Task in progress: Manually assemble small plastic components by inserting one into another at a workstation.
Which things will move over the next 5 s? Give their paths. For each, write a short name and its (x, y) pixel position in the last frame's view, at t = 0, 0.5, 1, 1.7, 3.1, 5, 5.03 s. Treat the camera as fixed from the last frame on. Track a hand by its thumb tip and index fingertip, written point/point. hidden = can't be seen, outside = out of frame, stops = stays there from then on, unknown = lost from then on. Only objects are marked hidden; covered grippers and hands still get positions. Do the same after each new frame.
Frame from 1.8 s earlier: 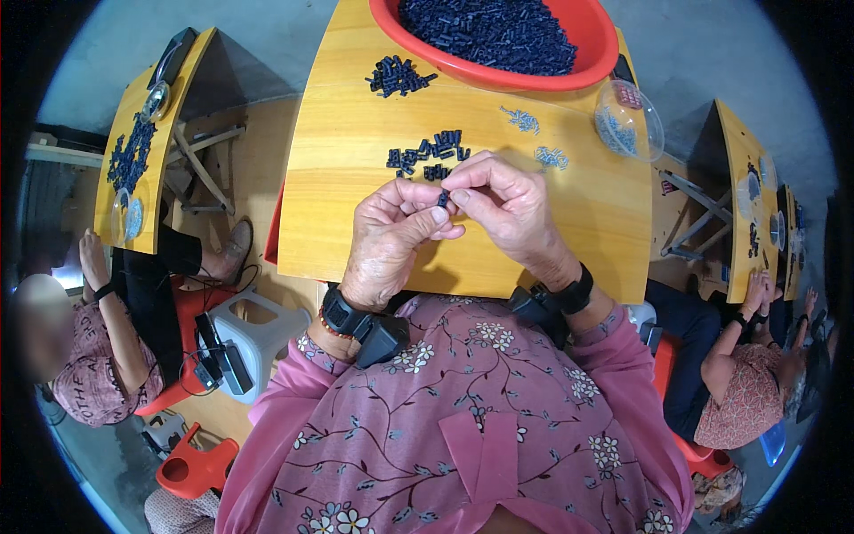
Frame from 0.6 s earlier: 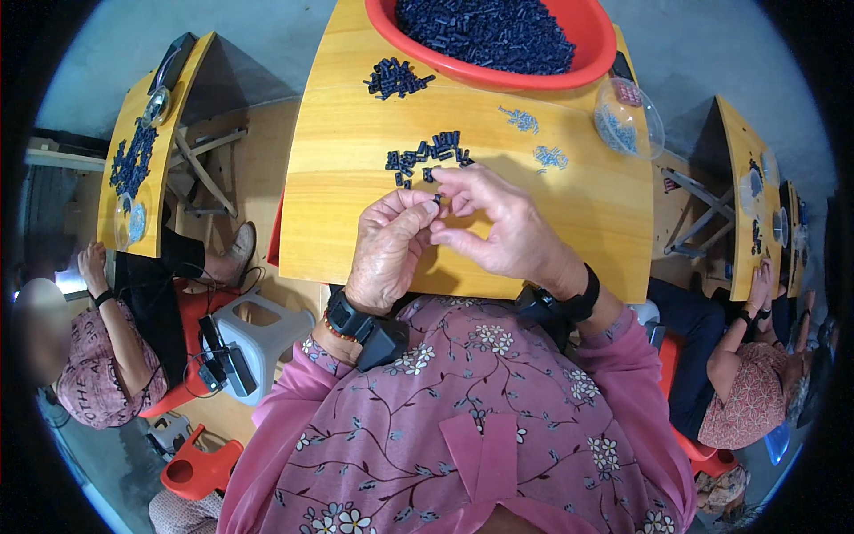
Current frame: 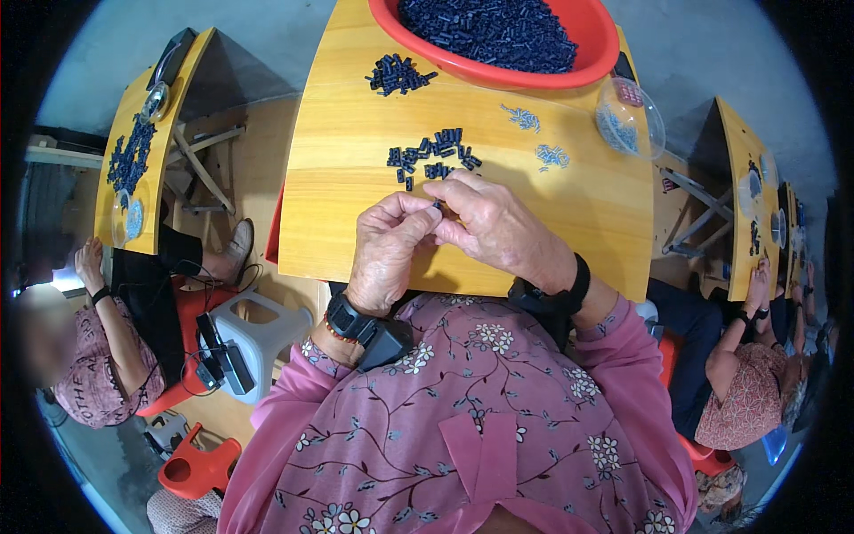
dark blue plastic housing: hidden hidden hidden hidden (395, 156) (436, 201) (436, 200)
left hand: (428, 213)/(435, 212) (436, 213)/(439, 214) (432, 218)/(434, 219) (245, 216)/(240, 219) (380, 175)/(387, 164) (418, 198)/(423, 193) (417, 199)/(423, 193)
right hand: (439, 224)/(434, 193) (444, 231)/(453, 213) (439, 234)/(446, 219) (579, 176)/(581, 171) (572, 193)/(575, 190) (481, 200)/(471, 190) (478, 199)/(469, 190)

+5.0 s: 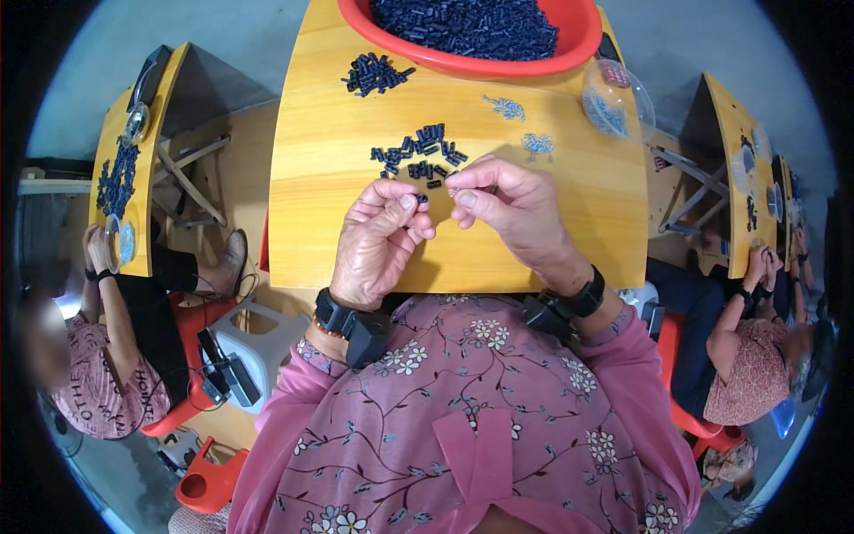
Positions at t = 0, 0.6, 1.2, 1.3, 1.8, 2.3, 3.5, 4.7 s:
dark blue plastic housing: (422, 199) (430, 201) (434, 199) (434, 200) (431, 206) (426, 207) (407, 209) (372, 200)
left hand: (402, 199)/(408, 192) (411, 200)/(416, 196) (423, 205)/(420, 201) (425, 206)/(420, 203) (424, 214)/(416, 210) (420, 210)/(411, 209) (399, 211)/(397, 205) (370, 204)/(369, 193)
right hand: (464, 195)/(454, 186) (451, 202)/(440, 195) (453, 194)/(447, 185) (453, 197)/(447, 189) (446, 205)/(440, 192) (440, 209)/(438, 207) (428, 203)/(425, 205) (414, 157)/(415, 149)

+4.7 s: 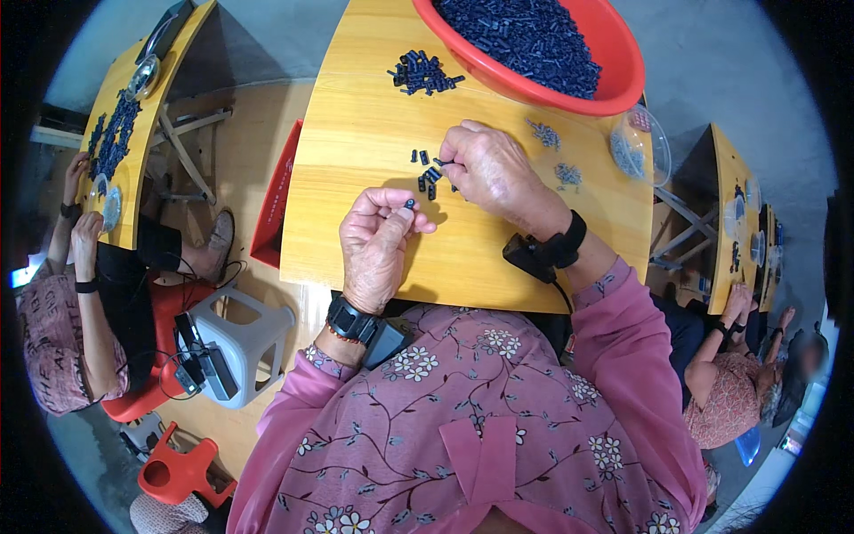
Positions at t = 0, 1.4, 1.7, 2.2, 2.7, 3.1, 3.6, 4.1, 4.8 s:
dark blue plastic housing: (410, 204) (472, 210) (473, 208) (470, 208) (469, 208) (469, 209) (476, 203) (472, 206) (475, 214)
small dark blue plastic insert: (439, 163) (482, 199) (480, 200) (478, 199) hidden hidden hidden hidden hidden
left hand: (406, 208)/(407, 197) (461, 213)/(460, 206) (462, 213)/(461, 206) (460, 212)/(457, 206) (461, 209)/(459, 206) (459, 211)/(460, 208) (459, 208)/(458, 204) (459, 213)/(463, 209) (463, 214)/(469, 214)
right hand: (451, 166)/(454, 158) (495, 201)/(494, 196) (492, 201)/(492, 200) (490, 199)/(490, 201) (486, 200)/(485, 209) (484, 216)/(477, 204) (478, 223)/(480, 193) (491, 220)/(483, 189) (491, 215)/(486, 210)

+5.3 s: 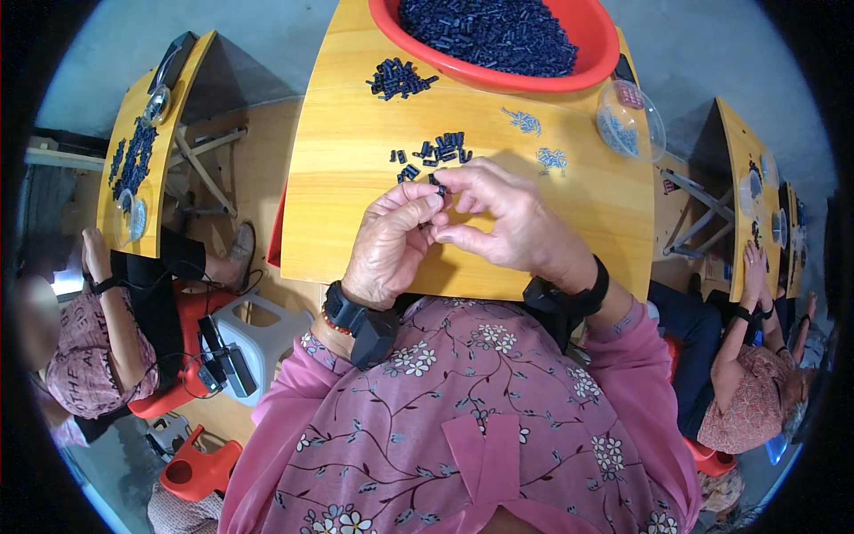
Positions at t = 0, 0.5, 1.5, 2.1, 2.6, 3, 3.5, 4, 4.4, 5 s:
dark blue plastic housing: (442, 192) (449, 207) hidden (355, 199) (313, 208) hidden hidden hidden hidden hidden
left hand: (430, 198)/(436, 195) (437, 210)/(444, 213) (419, 214)/(420, 218) (353, 212)/(359, 204) (312, 220)/(314, 204) (258, 225)/(252, 216) (271, 203)/(261, 192) (419, 218)/(413, 208) (414, 217)/(408, 208) (374, 160)/(374, 148)
right hand: (454, 224)/(446, 186) (451, 228)/(461, 212) (430, 231)/(430, 215) (438, 225)/(439, 192) (480, 252)/(479, 242) (478, 248)/(479, 240) (564, 206)/(566, 198) (580, 178)/(582, 172) (561, 179)/(567, 176) (546, 221)/(550, 217)

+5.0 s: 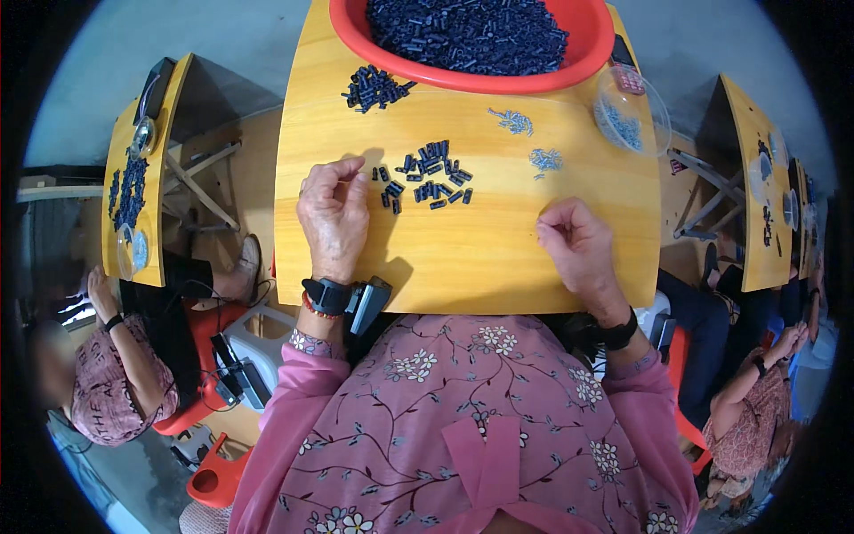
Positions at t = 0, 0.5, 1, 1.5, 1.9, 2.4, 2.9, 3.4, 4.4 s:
dark blue plastic housing: (384, 174) (384, 173) (387, 175) (393, 195) (416, 215) (419, 217) (427, 227) (419, 224) (358, 217)
left hand: (358, 178)/(357, 166) (372, 181)/(375, 164) (377, 183)/(381, 172) (387, 206)/(378, 196) (416, 222)/(409, 213) (419, 224)/(413, 218) (416, 229)/(415, 226) (412, 225)/(409, 223) (361, 220)/(362, 208)
right hand: (544, 227)/(548, 224) (539, 232)/(544, 224) (542, 229)/(542, 217) (498, 214)/(492, 208) (432, 206)/(424, 199) (432, 210)/(423, 202) (443, 225)/(430, 217) (434, 224)/(434, 222) (388, 171)/(389, 169)

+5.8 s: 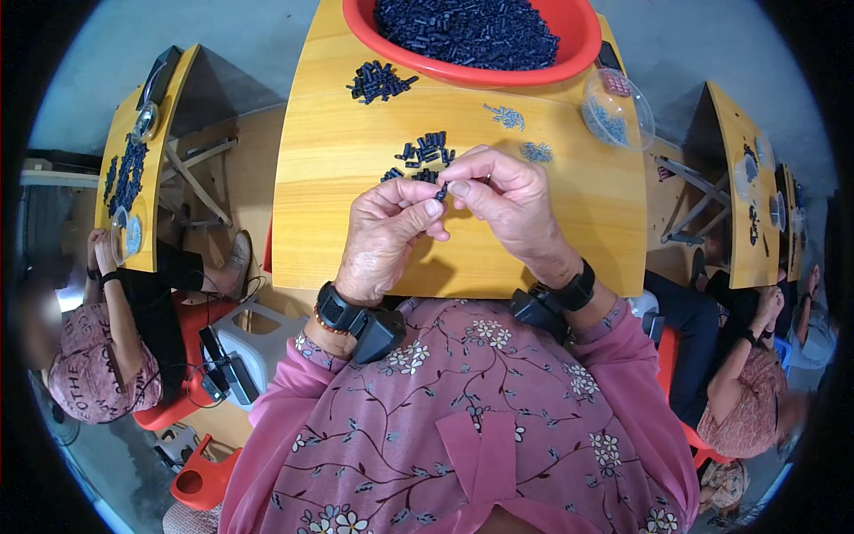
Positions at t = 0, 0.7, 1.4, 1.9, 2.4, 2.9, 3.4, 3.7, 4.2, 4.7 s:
dark blue plastic housing: (440, 195) (436, 194) (429, 197) (441, 203) (442, 195) (443, 211) (425, 210) (415, 210) hidden hidden
left hand: (432, 204)/(437, 193) (431, 204)/(434, 192) (426, 203)/(428, 195) (430, 200)/(439, 198) (428, 192)/(436, 194) (433, 215)/(440, 218) (423, 209)/(426, 211) (406, 210)/(408, 211) (289, 197)/(285, 186) (259, 205)/(261, 192)
right hand: (455, 187)/(449, 180) (449, 184)/(443, 180) (442, 190)/(436, 189) (452, 202)/(446, 192) (444, 217)/(446, 195) (439, 231)/(451, 215) (431, 226)/(438, 215) (418, 228)/(429, 215) (560, 172)/(559, 166) (557, 160)/(556, 157)

